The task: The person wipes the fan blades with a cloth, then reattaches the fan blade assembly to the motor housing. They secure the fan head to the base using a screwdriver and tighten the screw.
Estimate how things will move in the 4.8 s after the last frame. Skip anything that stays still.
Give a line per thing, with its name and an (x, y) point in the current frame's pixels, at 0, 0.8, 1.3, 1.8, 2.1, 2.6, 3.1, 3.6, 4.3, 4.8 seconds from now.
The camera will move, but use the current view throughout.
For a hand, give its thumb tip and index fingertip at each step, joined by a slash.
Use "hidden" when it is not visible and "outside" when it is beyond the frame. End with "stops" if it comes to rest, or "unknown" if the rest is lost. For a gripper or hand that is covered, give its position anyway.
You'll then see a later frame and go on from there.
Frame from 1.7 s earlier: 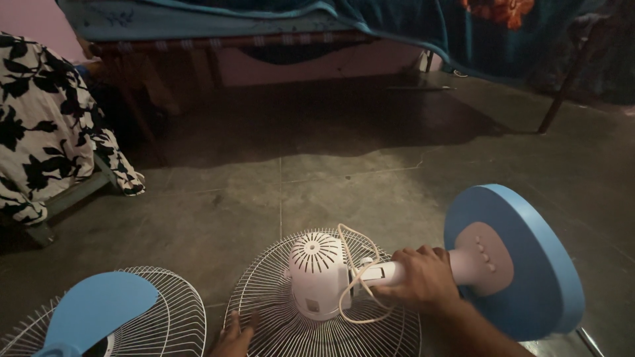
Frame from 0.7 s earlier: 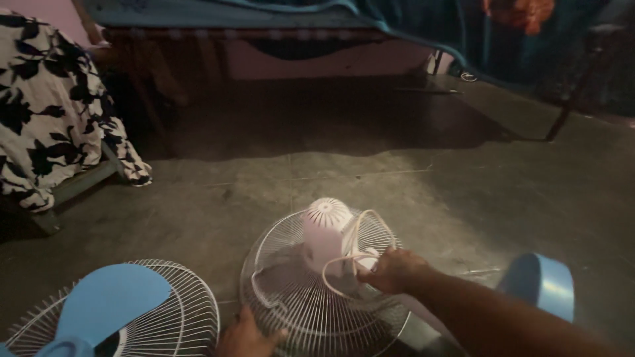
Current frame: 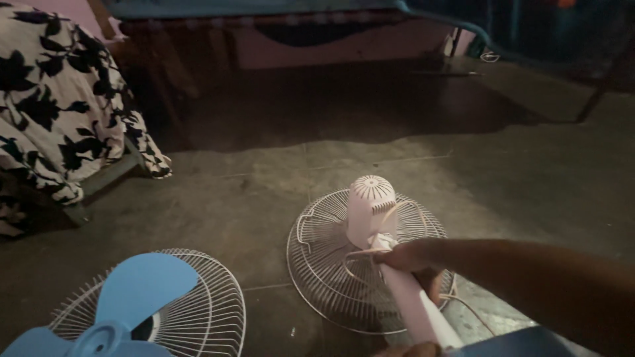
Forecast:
blue and white table fan body: (389, 262) (360, 264) (362, 267) (361, 273) (347, 273) (347, 275) (348, 276) (348, 276) (339, 264) (337, 271)
cream power cord: (375, 244) (383, 238) (382, 249) (376, 259) (370, 262) (360, 222) (368, 214) (281, 179) (351, 225) (351, 225)
left hand: (358, 345)/(361, 302) (249, 206)/(244, 204) (340, 285)/(345, 238) (323, 292)/(322, 276) (297, 291)/(304, 261) (306, 296)/(307, 264) (351, 268)/(326, 235) (323, 234)/(315, 214) (334, 291)/(333, 282) (288, 331)/(286, 323)
right hand: (371, 258)/(379, 268) (374, 237)/(354, 252) (365, 261)/(356, 291) (391, 324)/(397, 291) (402, 336)/(395, 328) (344, 195)/(331, 153) (377, 185)/(381, 180) (335, 199)/(331, 158) (435, 338)/(429, 306) (404, 341)/(404, 316)

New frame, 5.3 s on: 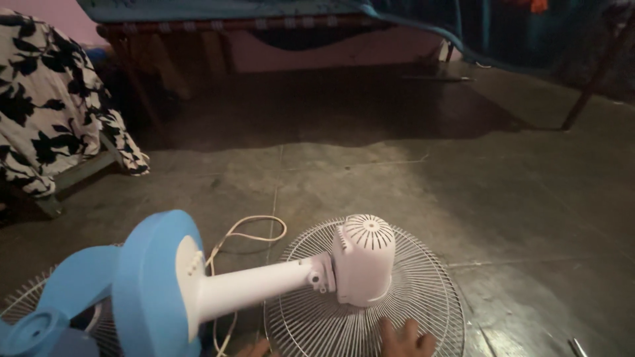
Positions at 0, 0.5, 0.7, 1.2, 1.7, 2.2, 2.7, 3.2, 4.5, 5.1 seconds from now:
blue and white table fan body: (294, 275) (294, 267) (296, 261) (297, 268) (293, 272) (292, 272) (292, 272) (295, 269) stops
cream power cord: (234, 233) (240, 229) (247, 224) stops
green-handled screwdriver: (578, 348) (578, 348) (578, 348) (578, 348) (578, 348) (578, 348) (578, 348) (578, 348) (331, 319) (328, 323)
left hand: (252, 341)/(260, 327) (234, 344)/(231, 335) (233, 336)/(231, 330) (264, 289)/(253, 263) (247, 301)/(253, 251) (244, 299)/(255, 253) (251, 299)/(257, 251) (271, 297)/(261, 247) (299, 280)/(302, 251) (302, 285)/(308, 253)
right hand: (393, 335)/(387, 317) outside/(384, 316) outside/(386, 315) (379, 332)/(385, 310) (367, 348)/(392, 305) (345, 278)/(368, 238) (359, 299)/(381, 257) (537, 335)/(574, 343) (328, 327)/(336, 323) (325, 354)/(332, 322)

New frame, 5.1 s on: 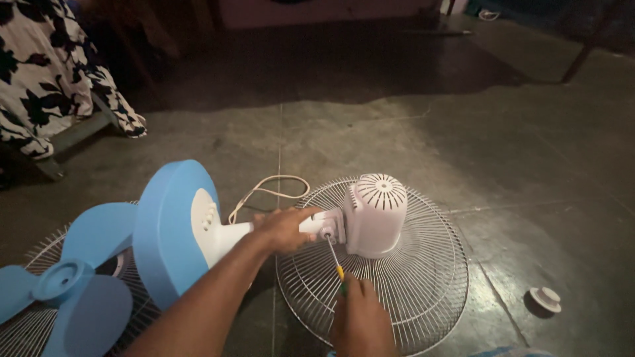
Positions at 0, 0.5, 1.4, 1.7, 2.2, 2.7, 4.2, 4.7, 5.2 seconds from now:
right hand: (340, 300)/(346, 272) (335, 282)/(343, 263) (341, 290)/(344, 268) (340, 291)/(346, 269) (326, 278)/(340, 267) (327, 274)/(334, 282) (330, 263)/(321, 278) (346, 274)/(327, 280) (343, 267)/(326, 269)

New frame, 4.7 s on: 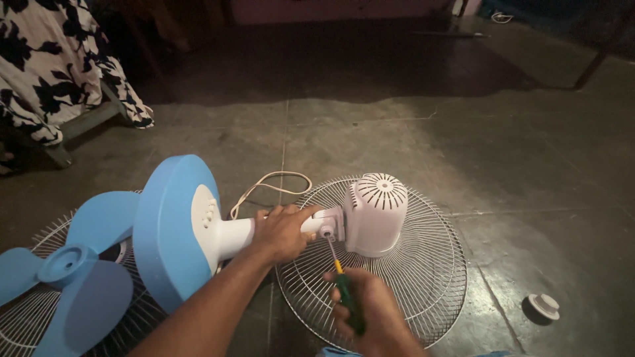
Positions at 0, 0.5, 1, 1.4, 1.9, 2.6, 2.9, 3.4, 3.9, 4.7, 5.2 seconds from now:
left hand: (315, 237)/(319, 210) (317, 239)/(320, 210) (318, 238)/(321, 211) (317, 238)/(321, 210) (317, 239)/(321, 208) (316, 238)/(319, 209) (322, 239)/(321, 207) (318, 233)/(320, 207) (322, 219)/(321, 207) stops
right hand: (350, 276)/(330, 281) (347, 268)/(329, 270) (353, 268)/(327, 279) (334, 272)/(329, 282) (356, 274)/(335, 275) (335, 275)/(343, 274) (357, 274)/(341, 276) (335, 276)/(341, 276) (357, 277)/(340, 278) (356, 275)/(337, 275) (338, 279)/(343, 279)

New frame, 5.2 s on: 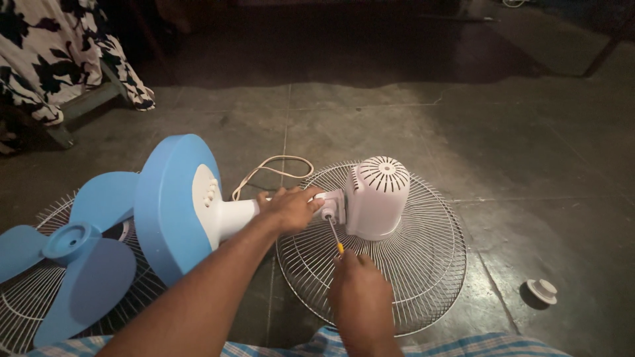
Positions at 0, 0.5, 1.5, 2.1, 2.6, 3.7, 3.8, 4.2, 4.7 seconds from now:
right hand: (337, 261)/(343, 261) (350, 251)/(332, 252) (345, 255)/(334, 267) (348, 255)/(331, 259) (328, 260)/(343, 252) (356, 255)/(343, 260) (352, 254)/(334, 254) (343, 254)/(333, 257) (350, 251)/(330, 262)

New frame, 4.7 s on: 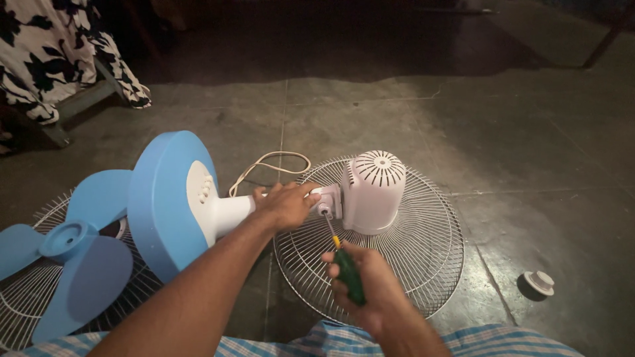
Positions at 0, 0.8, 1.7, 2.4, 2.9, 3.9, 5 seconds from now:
right hand: (348, 244)/(327, 256) (351, 248)/(328, 246) (348, 244)/(333, 251) (347, 245)/(331, 249) (334, 253)/(339, 245) (328, 247)/(339, 258) (352, 247)/(339, 255)

